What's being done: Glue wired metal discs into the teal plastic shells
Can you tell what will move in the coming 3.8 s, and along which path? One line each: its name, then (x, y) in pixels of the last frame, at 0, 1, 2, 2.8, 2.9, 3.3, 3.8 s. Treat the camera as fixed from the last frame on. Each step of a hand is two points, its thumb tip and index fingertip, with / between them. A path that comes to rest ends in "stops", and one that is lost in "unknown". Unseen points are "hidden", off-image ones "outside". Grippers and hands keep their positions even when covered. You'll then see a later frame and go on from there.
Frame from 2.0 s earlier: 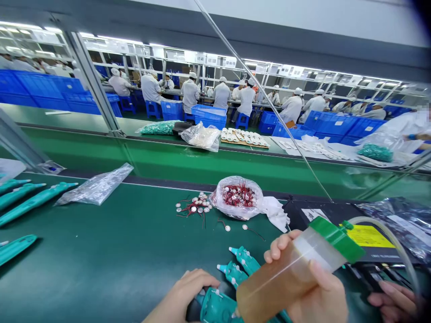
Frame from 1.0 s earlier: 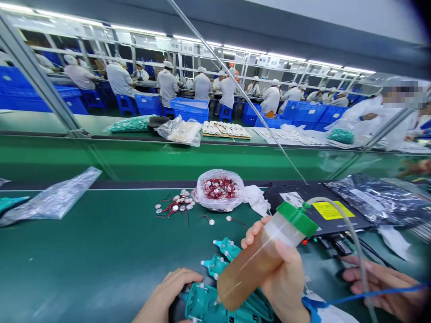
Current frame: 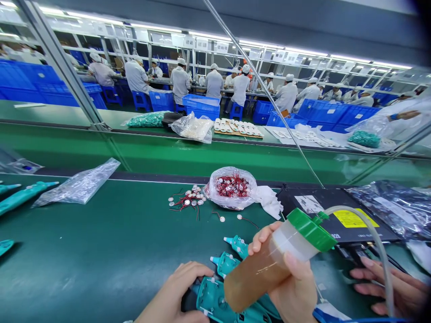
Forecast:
amber glue bottle with green cap: (276, 262) (282, 269) (297, 288) (277, 277) (276, 274) (270, 270) (275, 270)
teal plastic shell: (224, 305) (225, 307) (226, 309) (229, 312) stops
right hand: (287, 254)/(273, 232) (294, 270)/(276, 236) (299, 304)/(280, 256) (275, 285)/(259, 249) (276, 283)/(259, 247) (275, 268)/(260, 238) (279, 267)/(264, 237)

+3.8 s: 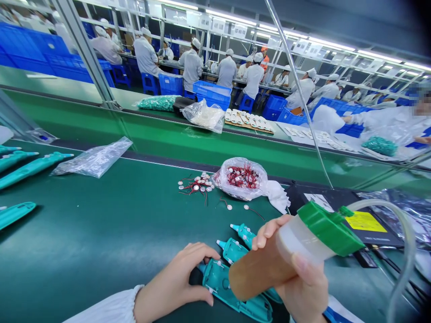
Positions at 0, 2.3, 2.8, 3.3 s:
amber glue bottle with green cap: (291, 254) (390, 305) (388, 298) (388, 292)
teal plastic shell: (237, 254) hidden (255, 260) (254, 254)
teal plastic shell: (246, 236) hidden (266, 245) (266, 246)
right hand: (296, 252)/(279, 224) outside/(426, 289) outside/(417, 284) outside/(419, 278)

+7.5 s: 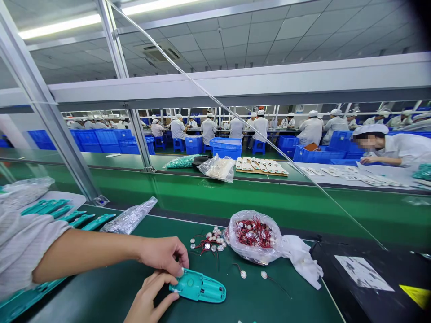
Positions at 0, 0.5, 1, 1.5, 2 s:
left hand: (181, 280)/(189, 276) (188, 279)/(190, 279) (184, 275)/(188, 273) (169, 224)/(168, 234) (150, 179)/(162, 190)

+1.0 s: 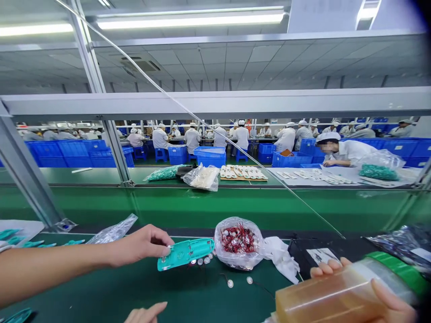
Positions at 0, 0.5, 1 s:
left hand: (168, 297)/(173, 293) (152, 242)/(150, 254) (131, 196)/(143, 207)
right hand: (366, 280)/(344, 262) (362, 284)/(341, 267) (383, 278)/(362, 268)

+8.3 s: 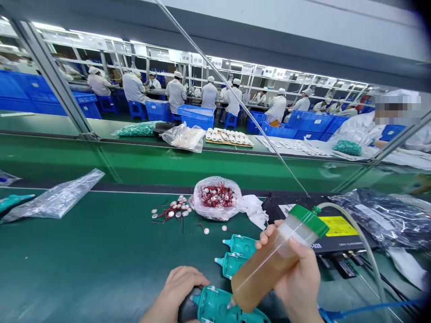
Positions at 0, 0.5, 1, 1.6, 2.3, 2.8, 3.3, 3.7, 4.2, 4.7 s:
amber glue bottle with green cap: (277, 258) (332, 244) (343, 212) (318, 205) (322, 209) (322, 211) (382, 225) (393, 231) (386, 231) (356, 278)
teal plastic shell: (228, 310) (233, 309) (239, 308) (239, 308) (239, 308) (239, 308) (239, 308) (239, 308) (239, 308) (236, 320)
right hand: (292, 236)/(279, 224) (365, 236)/(344, 225) (359, 207)/(354, 205) (329, 195)/(325, 198) (335, 199)/(330, 201) (338, 199)/(339, 204) (403, 214)/(408, 218) (409, 226)/(401, 220) (410, 227)/(390, 216) (385, 270)/(354, 250)

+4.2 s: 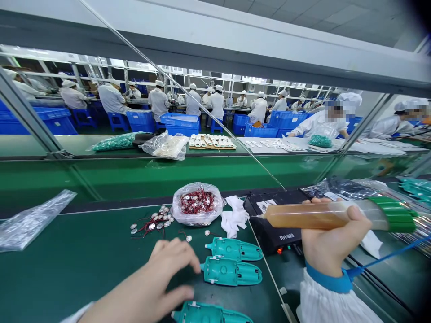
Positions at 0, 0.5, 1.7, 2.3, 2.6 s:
amber glue bottle with green cap: (337, 215) (314, 262) (266, 278) stops
teal plastic shell: (211, 315) outside stops
left hand: (192, 284)/(201, 276) outside/(204, 303) outside/(205, 295) outside/(206, 293) outside/(206, 295)
right hand: (352, 210)/(338, 202) (333, 251)/(312, 237) (276, 263)/(266, 249) (277, 271)/(263, 251) (275, 272)/(262, 251)

